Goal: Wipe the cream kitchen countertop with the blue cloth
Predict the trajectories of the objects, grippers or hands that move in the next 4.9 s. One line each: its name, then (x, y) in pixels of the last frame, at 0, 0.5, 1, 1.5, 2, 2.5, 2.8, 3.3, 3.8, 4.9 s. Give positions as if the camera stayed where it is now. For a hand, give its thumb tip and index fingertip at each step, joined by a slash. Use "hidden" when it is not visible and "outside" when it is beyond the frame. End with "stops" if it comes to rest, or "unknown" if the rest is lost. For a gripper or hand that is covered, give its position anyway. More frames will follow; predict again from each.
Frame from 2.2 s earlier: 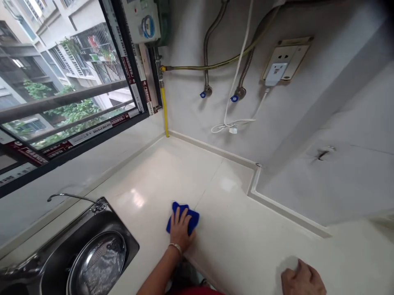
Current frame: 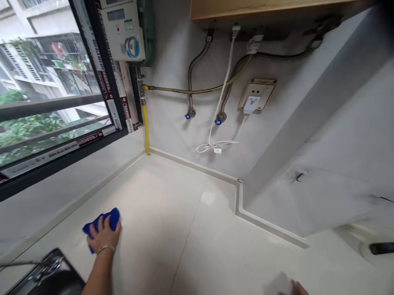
blue cloth: (102, 227) (119, 220) (135, 213) (216, 235) (217, 236) (219, 203) (226, 192) (228, 182) (223, 213) (251, 271)

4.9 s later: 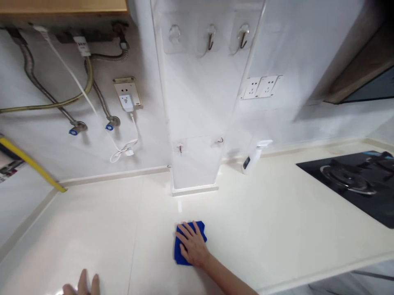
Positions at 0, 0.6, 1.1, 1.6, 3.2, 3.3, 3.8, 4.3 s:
blue cloth: (190, 242) (219, 209) (159, 208) (163, 183) (219, 241) (220, 248) (179, 225) (136, 228)
right hand: (182, 246)/(175, 233) (217, 206)/(220, 199) (157, 207)/(156, 198) (160, 181)/(162, 177) (217, 253)/(211, 235) (215, 256)/(209, 237) (173, 235)/(171, 217) (127, 240)/(128, 222)

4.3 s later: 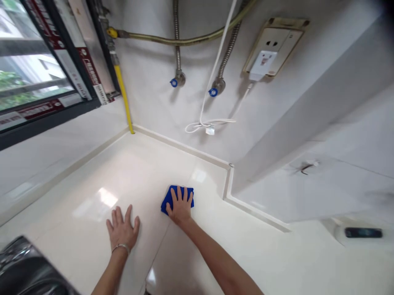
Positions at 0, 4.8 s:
blue cloth: (178, 200) (298, 200)
right hand: (167, 204)/(173, 189) (293, 198)/(293, 191)

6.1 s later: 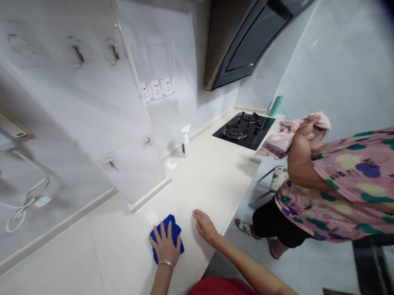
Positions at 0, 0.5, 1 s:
blue cloth: (166, 238) (118, 278) outside
left hand: (171, 234)/(167, 222) (128, 271)/(123, 258) outside
right hand: (198, 223)/(190, 214) (201, 228)/(193, 218) (205, 237)/(197, 224)

